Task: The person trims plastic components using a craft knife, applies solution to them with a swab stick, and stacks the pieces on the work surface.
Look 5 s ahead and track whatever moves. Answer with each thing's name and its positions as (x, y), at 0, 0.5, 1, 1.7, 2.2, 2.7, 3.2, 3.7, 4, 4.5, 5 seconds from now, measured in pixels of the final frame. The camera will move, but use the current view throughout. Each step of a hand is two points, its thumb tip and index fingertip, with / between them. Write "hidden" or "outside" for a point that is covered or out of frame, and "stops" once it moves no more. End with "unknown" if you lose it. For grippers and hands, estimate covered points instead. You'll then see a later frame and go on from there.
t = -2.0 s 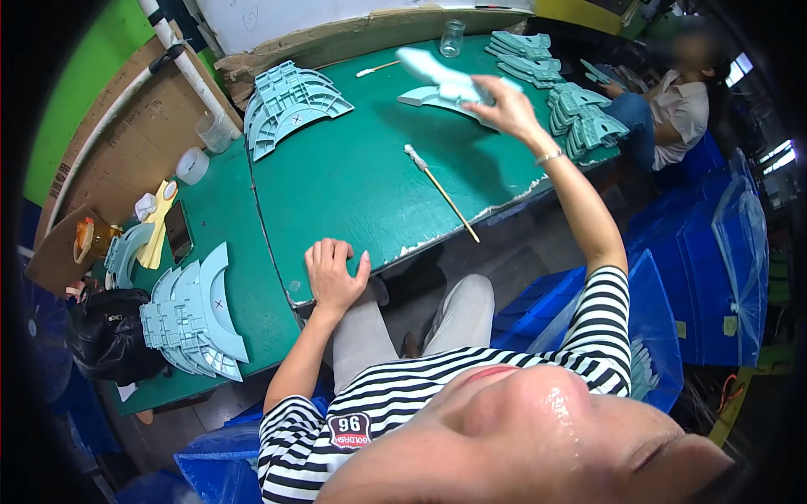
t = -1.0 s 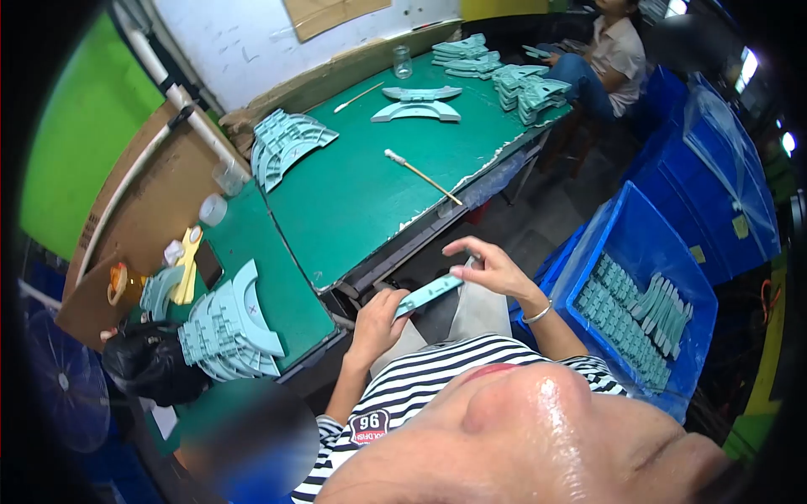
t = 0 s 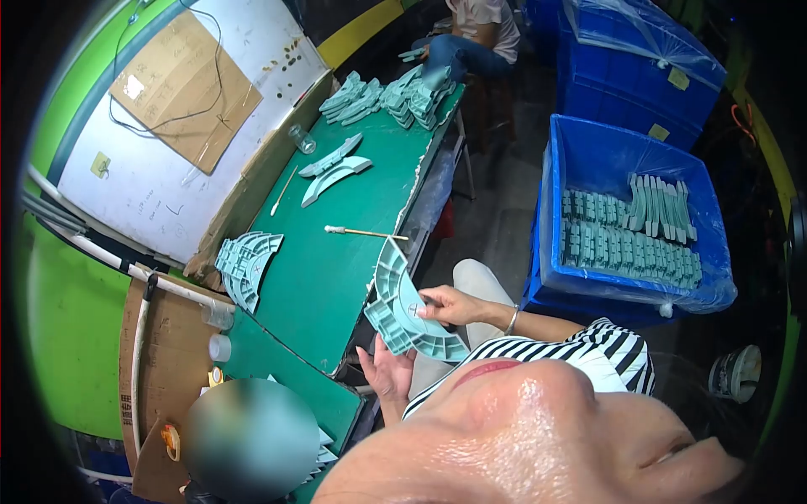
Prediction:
curved mint-green plastic component: (401, 315) (404, 328) (400, 330) (381, 344) (379, 345) (378, 349) (378, 349) (379, 350) (380, 350) (375, 350) (363, 335)
craft knife: hidden hidden hidden (339, 325) (334, 334) (334, 337) (336, 340) (338, 343) (340, 345) (335, 346) (321, 330)
left hand: (357, 348)/(387, 320) (383, 337)/(397, 325) (384, 342)/(386, 326) (366, 355)/(368, 342) stops
right hand: (419, 312)/(413, 315) (418, 325)/(424, 328) (380, 290)/(373, 305) (397, 266)/(393, 272) (637, 450)/(657, 457) (655, 455)/(695, 470) unknown

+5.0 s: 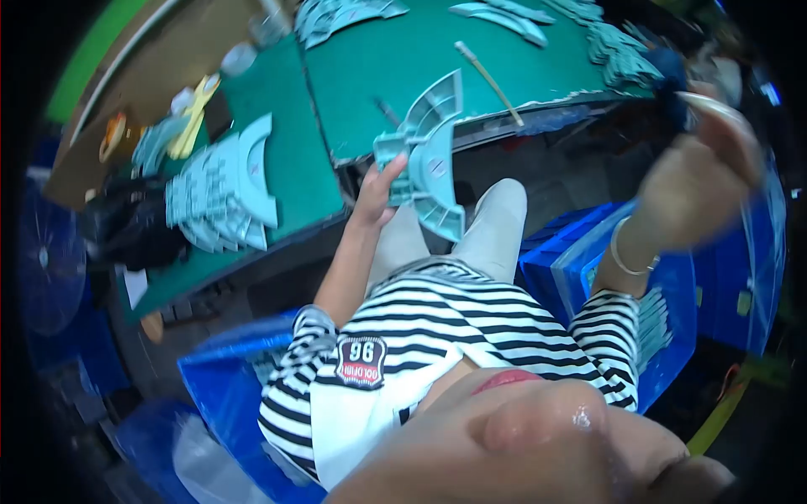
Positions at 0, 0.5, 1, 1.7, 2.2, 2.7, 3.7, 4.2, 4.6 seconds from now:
curved mint-green plastic component: (424, 159) (463, 183) (419, 166) (422, 171) (418, 164) (418, 165) (403, 160) (410, 160) (414, 161)
craft knife: (388, 115) (458, 120) (490, 168) (455, 180) (463, 182) (470, 183) (496, 167) (460, 216) (458, 223)
left hand: (398, 158)/(410, 145) (438, 156)/(454, 145) (365, 139)/(399, 135) (372, 143)/(407, 141) (367, 139)/(400, 136) (364, 140)/(397, 134) (348, 140)/(378, 132) (356, 143)/(394, 141) (370, 148)/(393, 173)
right hand: (710, 158)/(719, 120) (473, 138)/(452, 141) (494, 162)/(485, 157) (452, 178)/(464, 193) (457, 191)/(459, 209) (465, 163)/(464, 177) (502, 156)/(488, 139) (444, 212)/(441, 191) (443, 219)/(433, 203)

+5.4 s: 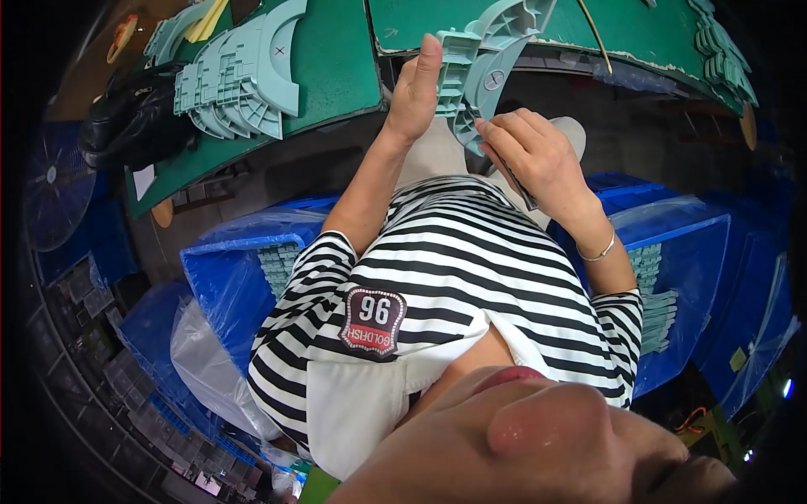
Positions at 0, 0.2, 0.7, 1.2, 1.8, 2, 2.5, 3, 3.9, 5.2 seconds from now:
curved mint-green plastic component: (482, 71) (480, 69) (483, 69) (489, 70) (487, 71) (490, 75) (499, 89) (497, 91) (489, 83) (457, 62)
craft knife: (501, 161) (502, 161) (502, 155) (501, 153) (497, 153) (503, 157) (515, 165) (516, 170) (508, 168) (548, 101)
left hand: (419, 38)/(468, 67) (415, 37)/(467, 63) (424, 39)/(465, 71) (432, 46)/(468, 73) (443, 49)/(469, 70) (458, 52)/(477, 68) (474, 61)/(480, 83) (478, 63)/(479, 85) (466, 53)/(475, 75) (391, 26)/(431, 23)
right hand: (488, 147)/(488, 128) (490, 146)/(488, 127) (486, 141)/(487, 123) (487, 141)/(488, 123) (485, 137)/(480, 125) (490, 140)/(487, 130) (500, 149)/(498, 141) (504, 154)/(499, 146) (494, 150)/(491, 138) (535, 103)/(542, 83)

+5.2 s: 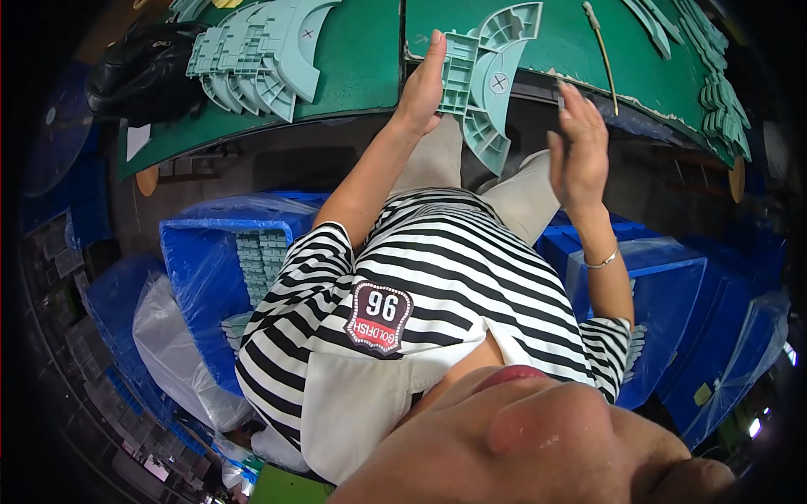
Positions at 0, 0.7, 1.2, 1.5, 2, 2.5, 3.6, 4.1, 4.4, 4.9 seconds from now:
curved mint-green plastic component: (485, 81) (486, 85) (468, 88) (457, 91) (415, 90) (416, 90) (414, 72) (464, 54) (479, 63) (436, 55)
craft knife: (564, 132) (559, 152) (554, 150) (533, 151) (497, 151) (492, 153) (610, 58) (571, 85) (527, 117) (556, 131)
wooden swab stick with thick white tip: (605, 55) (605, 55) (605, 55) (605, 55) (605, 55) (605, 55) (602, 40) (553, 80) (495, 81) (530, 94)
left hand: (434, 34)/(470, 39) (438, 38)/(471, 42) (405, 33)/(459, 37) (410, 33)/(484, 56) (433, 67)/(440, 58) (437, 66)/(439, 62) (387, 18)/(437, 37) (386, 10)/(438, 12) (398, 19)/(454, 27) (362, 13)/(419, 12)
right hand: (550, 132)/(563, 115) (552, 136)/(542, 137) (560, 157)/(555, 126) (536, 167)/(528, 146) (507, 157)/(502, 162) (501, 159)/(501, 164) (599, 48)/(614, 54) (569, 117)/(571, 112) (526, 119)/(528, 113) (552, 134)/(552, 126)

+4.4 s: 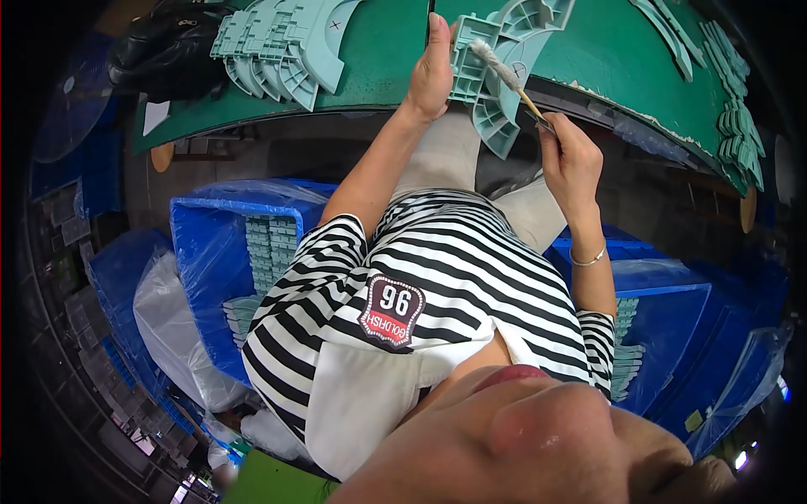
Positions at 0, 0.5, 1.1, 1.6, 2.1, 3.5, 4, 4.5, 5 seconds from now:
curved mint-green plastic component: (504, 69) (462, 58) (446, 74) (448, 82) (431, 72) (455, 84) (479, 65) (479, 69) (481, 84)
craft knife: (547, 127) (574, 144) (543, 187) (532, 164) (527, 175) (538, 133) (617, 176) (548, 165) (552, 121)
wooden swab stick with thick white tip: (518, 88) (552, 104) (504, 163) (496, 136) (485, 146) (521, 98) (598, 123) (518, 138) (519, 87)
left hand: (428, 19)/(482, 32) (392, 9)/(448, 14) (417, 16)/(471, 39) (434, 27)/(471, 37) (437, 46)/(455, 35) (470, 76)/(477, 88) (430, 30)/(467, 35) (400, 25)/(454, 31) (414, 36)/(464, 42)
right hand: (546, 129)/(548, 123) (570, 146)/(570, 138) (542, 187)/(539, 175) (532, 170)/(531, 159) (534, 181)/(529, 168) (549, 142)/(553, 137) (603, 162)/(593, 165) (551, 163)/(552, 158) (547, 120)/(549, 117)

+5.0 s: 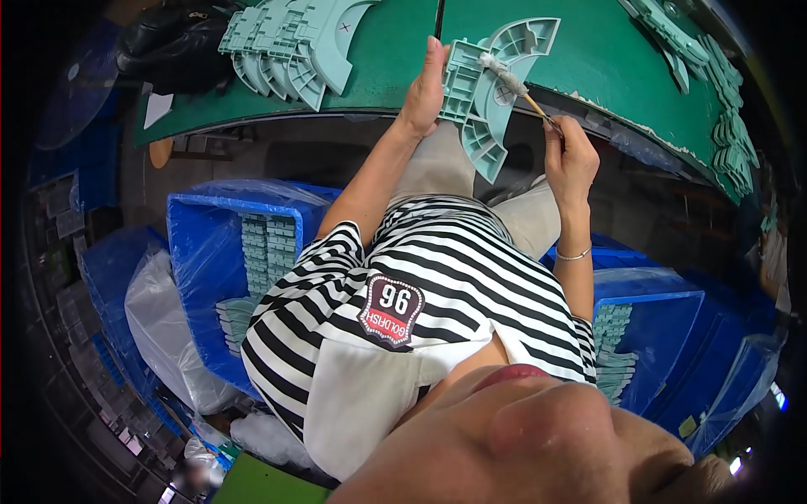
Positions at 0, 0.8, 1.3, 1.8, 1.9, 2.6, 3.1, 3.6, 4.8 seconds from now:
curved mint-green plastic component: (488, 91) (353, 33) (358, 26) stops
craft knife: (555, 129) (602, 163) (641, 199) (646, 227) (648, 220) (631, 188) (583, 164) (601, 160) (563, 182)
wooden swab stick with thick white tip: (525, 96) (586, 121) (639, 160) (647, 199) (649, 191) (626, 153) (556, 113) (582, 113) (536, 154)
curved mint-green plastic component: (672, 33) (672, 33) (672, 33) (681, 38) (682, 39) (559, 61) (538, 86) (527, 84) (504, 78)
left hand: (427, 42)/(473, 50) (360, 5)/(334, 3) outside (658, 41)/(671, 25) (658, 40)/(673, 26) outside/(550, 19) (489, 29)/(527, 50) (474, 22)/(517, 41) (472, 30)/(518, 61)
right hand: (550, 128)/(552, 125) (595, 153)/(585, 158) (636, 188)/(623, 190) (640, 217)/(627, 216) (642, 211)/(634, 209) (620, 178)/(614, 174) (573, 147)/(575, 152) (593, 145)/(594, 155) (552, 176)/(557, 183)

